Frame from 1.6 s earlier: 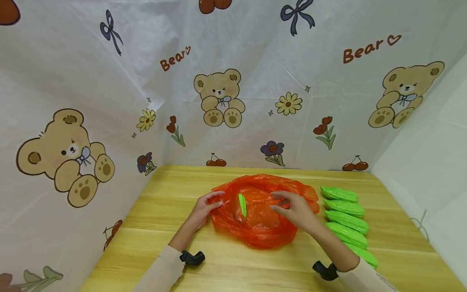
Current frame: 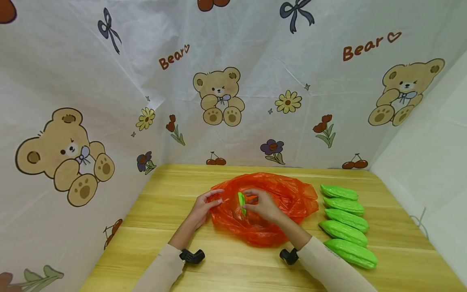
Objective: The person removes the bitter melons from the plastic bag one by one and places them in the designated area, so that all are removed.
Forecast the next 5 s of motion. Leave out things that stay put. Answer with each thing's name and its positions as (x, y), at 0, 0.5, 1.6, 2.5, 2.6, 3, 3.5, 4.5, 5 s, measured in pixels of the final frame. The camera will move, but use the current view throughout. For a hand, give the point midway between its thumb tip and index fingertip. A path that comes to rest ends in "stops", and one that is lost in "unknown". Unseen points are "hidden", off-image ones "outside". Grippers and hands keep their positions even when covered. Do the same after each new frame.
green bitter melon: (240, 206) (242, 206) (244, 205) (248, 204) (248, 203) (251, 204) (258, 202) (270, 197) (285, 189)
right hand: (245, 201) (242, 203) (242, 204) (247, 204) (248, 204) (252, 205) (263, 203) (276, 199) (292, 189)

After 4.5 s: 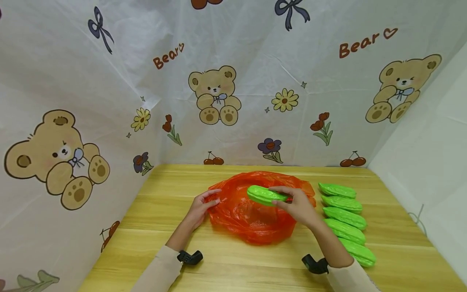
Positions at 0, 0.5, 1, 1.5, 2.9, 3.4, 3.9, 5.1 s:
green bitter melon: (267, 196) (282, 188) (301, 182) (320, 176) (370, 180) (380, 186) (382, 192) (379, 202)
right hand: (274, 198) (289, 188) (309, 181) (329, 177) (381, 182) (392, 189) (393, 194) (389, 202)

